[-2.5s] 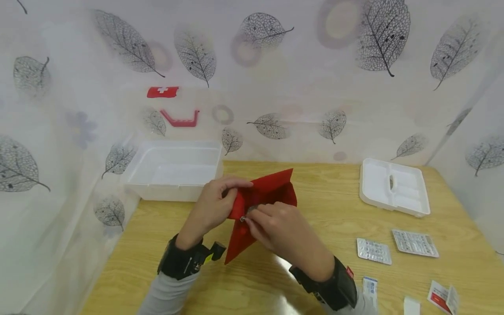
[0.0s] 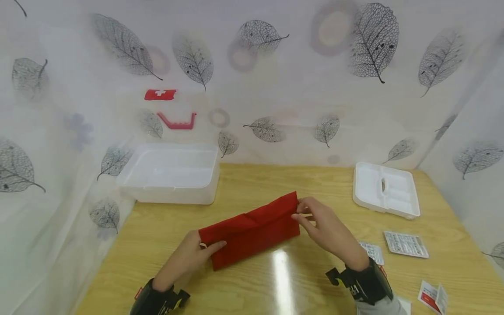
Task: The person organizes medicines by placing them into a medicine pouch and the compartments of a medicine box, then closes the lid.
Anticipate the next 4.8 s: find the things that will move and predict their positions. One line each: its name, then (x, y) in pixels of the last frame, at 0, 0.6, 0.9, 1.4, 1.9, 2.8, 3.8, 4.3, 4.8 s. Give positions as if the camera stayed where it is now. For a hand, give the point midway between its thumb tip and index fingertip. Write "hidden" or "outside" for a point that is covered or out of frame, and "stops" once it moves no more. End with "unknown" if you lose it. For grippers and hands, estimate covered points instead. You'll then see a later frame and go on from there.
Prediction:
red zippered pouch: (252, 231) (204, 195) (169, 157) (162, 149) (172, 167) hidden (179, 179) stops
white compartment tray: (386, 189) (386, 189) (386, 189) (386, 189) (386, 189) (386, 189) (386, 189) (389, 189) (370, 194)
left hand: (226, 241) (160, 185) (127, 146) (122, 138) (137, 157) unknown
right hand: (296, 217) (250, 188) (213, 153) (200, 140) (206, 159) (221, 174) unknown

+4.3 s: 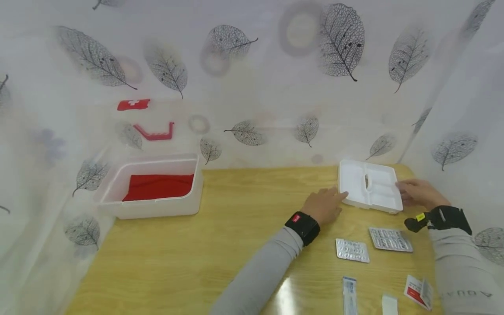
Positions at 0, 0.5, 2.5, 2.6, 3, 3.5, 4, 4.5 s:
white compartment tray: (369, 186) (350, 192) (269, 247) stops
small silver blister pack: (352, 250) (352, 250) (344, 250) (341, 247) (320, 235) (280, 221) (280, 225) (283, 225)
left hand: (344, 201) (318, 209) (238, 237) stops
right hand: (400, 184) (378, 186) (343, 249) (338, 245) (320, 229) (271, 211) (272, 219) (281, 217)

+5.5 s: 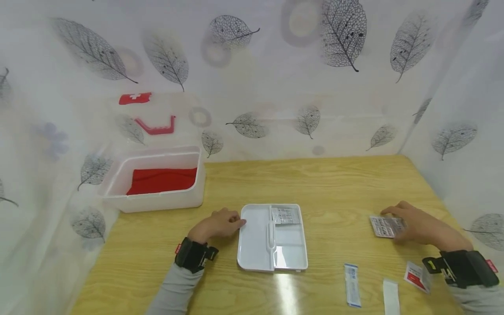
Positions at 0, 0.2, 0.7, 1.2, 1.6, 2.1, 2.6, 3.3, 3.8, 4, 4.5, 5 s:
large silver blister pack: (389, 227) (387, 226) (348, 217) (270, 217) (255, 218) (255, 223) (252, 238) stops
white and blue wrapped bandage: (353, 285) (353, 285) (353, 285) (353, 285) (353, 285) (353, 285) (353, 285) (353, 285) (351, 286) (351, 285) (319, 252) (286, 233)
right hand: (388, 228) (386, 228) (340, 212) (263, 221) (247, 221) (251, 214) (254, 222) (334, 252) (347, 273) (346, 267) (311, 240) (279, 233)

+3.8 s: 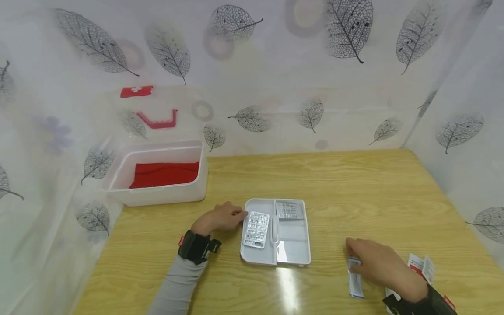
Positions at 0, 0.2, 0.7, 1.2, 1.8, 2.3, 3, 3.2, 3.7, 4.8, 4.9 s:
white and blue wrapped bandage: (355, 278) (355, 278) (320, 245) (288, 226) (289, 225) (287, 228) stops
white and blue wrapped bandage: (391, 295) (391, 295) (391, 295) (391, 295) (391, 295) (391, 295) (391, 295) (391, 295) (389, 289) (299, 222) (292, 219)
right hand: (349, 265) (348, 260) (314, 234) (282, 227) (280, 223) (284, 224) (361, 251) (380, 269) (386, 285) (304, 232) (300, 228)

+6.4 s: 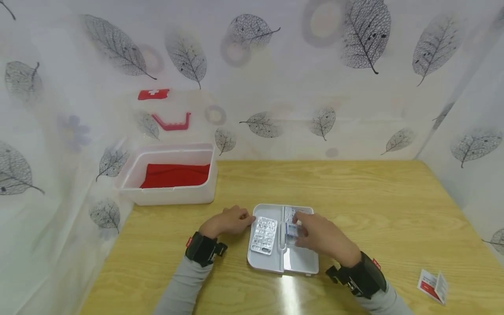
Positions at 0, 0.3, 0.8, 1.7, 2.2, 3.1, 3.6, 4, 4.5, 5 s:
folded red and white sachets: (433, 285) (433, 285) (433, 285) (433, 285) (433, 285) (408, 281) (390, 279) (322, 256) (297, 257) (298, 261)
right hand: (293, 235) (288, 233) (289, 234) (352, 241) (435, 267) unknown

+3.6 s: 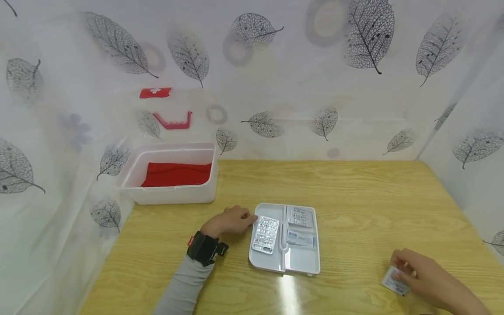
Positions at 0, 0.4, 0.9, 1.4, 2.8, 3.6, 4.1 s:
white compartment tray: (284, 238) (284, 238) (284, 238) (284, 238) (232, 203) (157, 155) (152, 162)
small silver blister pack: (299, 216) (299, 216) (299, 216) (299, 216) (251, 179) (175, 139) (170, 147)
large silver blister pack: (265, 234) (265, 234) (265, 234) (265, 234) (213, 201) (141, 158) (136, 162)
white and blue wrapped bandage: (301, 238) (301, 238) (301, 238) (301, 238) (250, 202) (169, 154) (163, 160)
folded red and white sachets: (397, 280) (328, 256) (302, 259) (302, 261) (249, 226) (169, 168) (160, 173)
left hand: (252, 222) (252, 222) (252, 222) (252, 223) (196, 210) (124, 161) (119, 164)
right hand: (391, 272) (325, 252) (305, 252) (305, 256) (266, 215) (178, 165) (171, 171)

